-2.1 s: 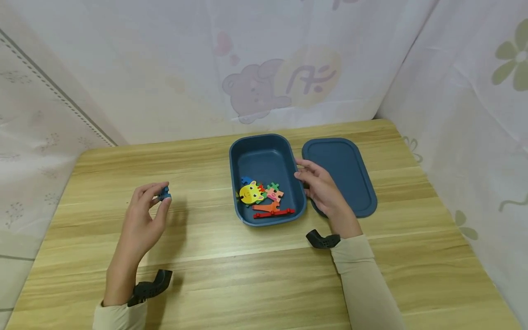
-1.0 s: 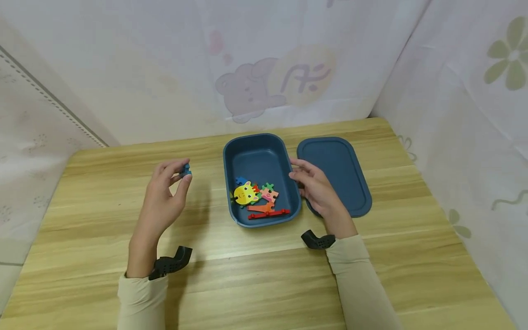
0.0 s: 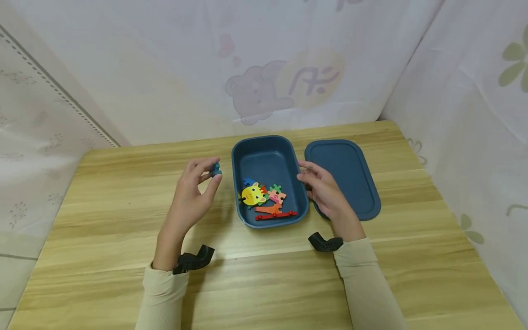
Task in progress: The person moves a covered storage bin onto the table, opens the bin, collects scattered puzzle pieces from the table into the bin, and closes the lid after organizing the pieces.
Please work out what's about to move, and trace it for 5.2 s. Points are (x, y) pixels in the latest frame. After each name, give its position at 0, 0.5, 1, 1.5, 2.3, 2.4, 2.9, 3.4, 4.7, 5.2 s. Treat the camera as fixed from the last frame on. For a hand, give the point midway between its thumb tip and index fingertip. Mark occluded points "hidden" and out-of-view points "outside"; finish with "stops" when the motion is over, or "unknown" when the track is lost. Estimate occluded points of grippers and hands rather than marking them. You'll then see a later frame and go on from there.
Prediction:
small blue puzzle piece: (216, 170) (233, 174) (242, 182) (246, 187) (259, 191) stops
left hand: (229, 170) (247, 174) (259, 180) (265, 183) (251, 172) (248, 171) stops
right hand: (307, 168) (307, 168) (307, 168) (307, 168) (308, 168) (308, 167) (313, 165) (334, 162) (382, 175) (382, 175)

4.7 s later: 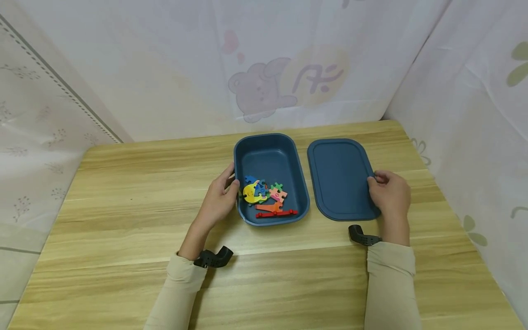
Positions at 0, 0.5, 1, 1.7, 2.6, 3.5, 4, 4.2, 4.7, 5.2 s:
dark blue plastic bin lid: (344, 179) (343, 180) (343, 182) (342, 180) (339, 170) (315, 172) (299, 173) (295, 174) (281, 175) (273, 177)
right hand: (384, 175) (385, 175) (384, 175) (385, 169) (378, 159) (352, 158) (334, 160) (330, 161) (317, 165) (309, 166)

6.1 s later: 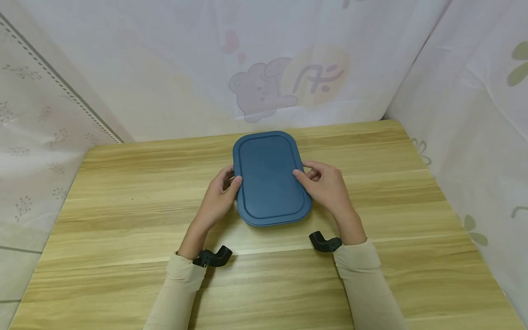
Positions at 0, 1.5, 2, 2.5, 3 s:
left hand: (250, 171) (260, 155) stops
right hand: (307, 168) (284, 151) stops

